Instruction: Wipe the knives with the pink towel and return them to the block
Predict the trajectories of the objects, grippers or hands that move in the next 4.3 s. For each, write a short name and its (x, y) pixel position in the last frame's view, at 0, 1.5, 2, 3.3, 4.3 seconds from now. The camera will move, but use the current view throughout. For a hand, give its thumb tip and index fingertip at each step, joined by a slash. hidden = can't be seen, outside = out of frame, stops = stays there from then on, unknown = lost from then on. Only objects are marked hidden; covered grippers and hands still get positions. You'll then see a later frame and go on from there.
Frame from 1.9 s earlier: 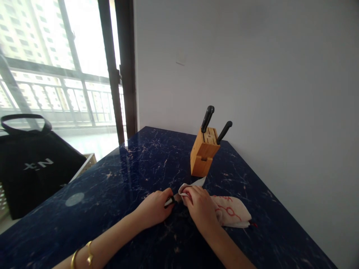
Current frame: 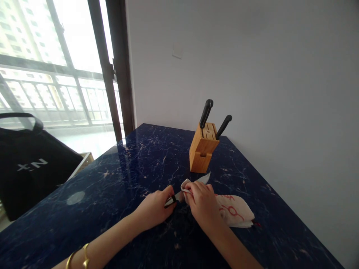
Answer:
pink patterned towel: (227, 208) (247, 212) (241, 212) (223, 210) (233, 213)
right hand: (189, 191)/(186, 191) (219, 175)/(218, 172) (206, 180)/(204, 178) (184, 198)/(181, 200) (192, 193)/(188, 193)

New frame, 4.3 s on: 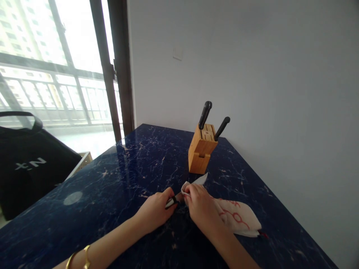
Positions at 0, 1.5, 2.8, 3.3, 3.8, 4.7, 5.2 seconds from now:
steel chef's knife: (183, 192) (187, 193) (190, 187) (189, 188) (184, 193) (186, 194) (187, 185)
pink patterned towel: (230, 214) (229, 215) (226, 215) (225, 218) (231, 218) (240, 218) (224, 220)
right hand: (190, 194)/(186, 194) (221, 173)/(220, 171) (184, 199)/(179, 202) (182, 199)/(179, 201) (191, 189)/(188, 189) (209, 176)/(207, 176) (181, 197)/(177, 194)

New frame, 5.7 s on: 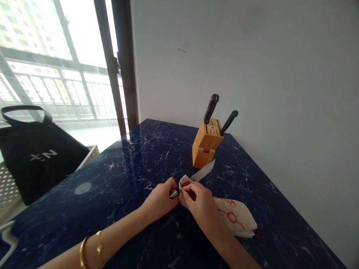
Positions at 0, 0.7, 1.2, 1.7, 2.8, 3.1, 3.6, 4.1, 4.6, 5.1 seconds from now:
pink patterned towel: (228, 214) (228, 213) (227, 214) (228, 215) (216, 214) (215, 213) (230, 212) (231, 213) (232, 212) (234, 213)
left hand: (176, 194)/(175, 193) (178, 192)/(175, 191) (178, 193)/(176, 192) (178, 193)/(175, 192) (175, 182)/(175, 185) (181, 188)/(176, 189) (183, 193)/(177, 192) stops
right hand: (185, 191)/(181, 193) (188, 187)/(183, 188) (186, 190)/(181, 192) (187, 191)/(183, 194) (202, 180)/(200, 182) (209, 177)/(210, 178) (198, 179)/(196, 181) (196, 181)/(190, 176) (195, 181)/(191, 177) (198, 180)/(193, 176)

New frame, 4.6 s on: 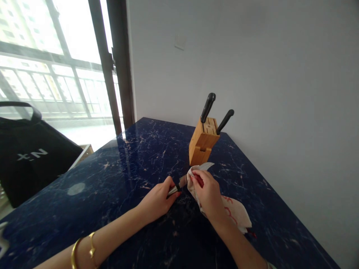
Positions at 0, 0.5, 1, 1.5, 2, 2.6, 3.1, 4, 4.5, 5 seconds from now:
steel chef's knife: (186, 179) (186, 181) (192, 178) (194, 177) (187, 182) (189, 181) stops
pink patterned towel: (227, 209) (229, 209) (225, 209) (227, 209) (233, 209) (223, 203) (223, 202) (222, 199) (216, 200) (214, 200)
right hand: (192, 179)/(188, 176) (194, 178)/(189, 175) (188, 183)/(183, 180) (190, 183)/(185, 180) (200, 178)/(195, 173) (218, 168)/(219, 164) (219, 167)/(219, 164) (224, 166)/(225, 163) (213, 168)/(213, 164) (212, 169)/(211, 165)

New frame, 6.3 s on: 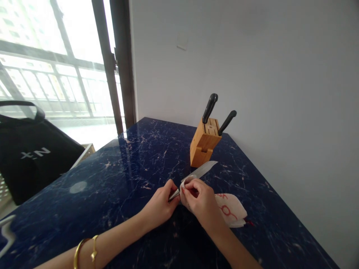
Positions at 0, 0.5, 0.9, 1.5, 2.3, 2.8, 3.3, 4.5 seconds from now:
steel chef's knife: (192, 176) (192, 175) (192, 175) (193, 175) (193, 172) (184, 178) (168, 176) (162, 174)
pink patterned towel: (224, 208) (226, 208) (224, 207) (224, 208) (223, 209) (223, 208) (219, 207) (203, 203)
left hand: (179, 195)/(176, 197) (180, 194)/(177, 194) (180, 195)/(177, 195) (180, 196)/(179, 195) (184, 194)/(184, 192) (189, 197)/(183, 196) (172, 175)/(174, 190) (168, 175)/(174, 187)
right hand: (187, 188)/(185, 192) (188, 189)/(186, 192) (189, 189)/(186, 192) (188, 188)/(186, 190) (190, 180)/(188, 182) (190, 184)/(188, 189) (186, 185)/(182, 185) (201, 177)/(194, 173)

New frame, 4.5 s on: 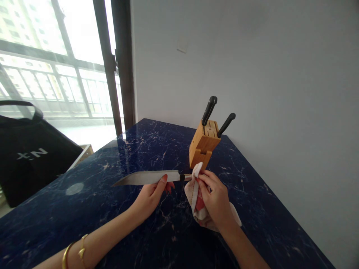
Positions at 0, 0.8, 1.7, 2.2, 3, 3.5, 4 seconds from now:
pink patterned towel: (202, 206) (216, 207) (200, 203) (206, 206) (216, 208) stops
left hand: (167, 177)/(173, 190) (168, 175)/(173, 189) (165, 173)/(171, 186) (167, 175)/(174, 186) (173, 182)/(179, 193) stops
right hand: (200, 180)/(193, 176) (193, 187)/(185, 181) (202, 179)/(198, 174) (206, 175)/(203, 173) (189, 188)/(183, 181) (188, 189)/(182, 187) (191, 188)/(185, 186)

